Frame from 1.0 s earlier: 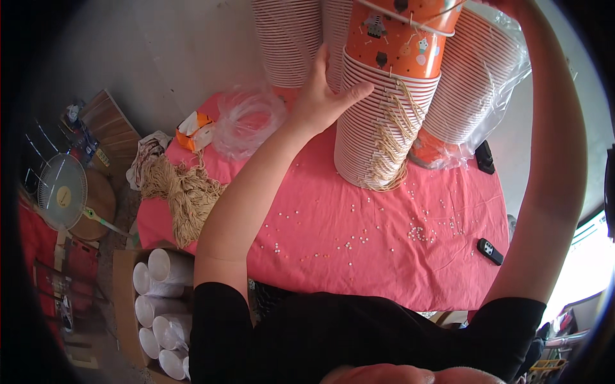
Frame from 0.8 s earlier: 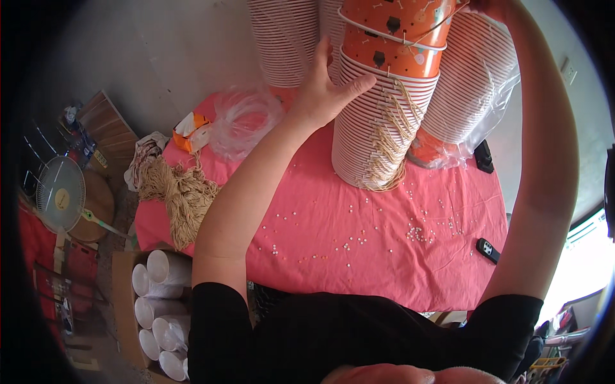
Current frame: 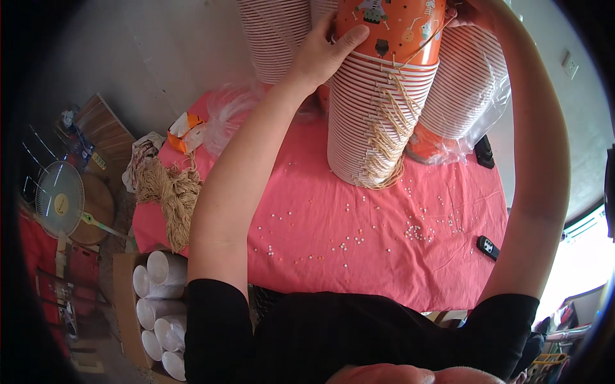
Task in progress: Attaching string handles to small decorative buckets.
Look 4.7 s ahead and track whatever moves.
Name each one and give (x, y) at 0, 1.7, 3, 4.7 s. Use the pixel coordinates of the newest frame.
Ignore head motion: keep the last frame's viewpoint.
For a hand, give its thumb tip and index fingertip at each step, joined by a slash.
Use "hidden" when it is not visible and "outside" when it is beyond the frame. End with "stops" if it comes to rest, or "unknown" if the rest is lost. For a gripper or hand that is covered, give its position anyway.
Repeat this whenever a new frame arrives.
orange Halloween bucket with string handle: (390, 27) (381, 38) (399, 50) (369, 41)
stack of orange buckets with string handles: (379, 113) (372, 112) (376, 137) (349, 141)
clear plastic bag: (227, 115) (227, 115) (250, 116) (289, 26)
left hand: (368, 33)/(348, 10) (350, 145)/(336, 114) (240, 124)/(226, 126) outside
right hand: outside (425, 116)/(405, 121) (410, 143)/(401, 138) unknown

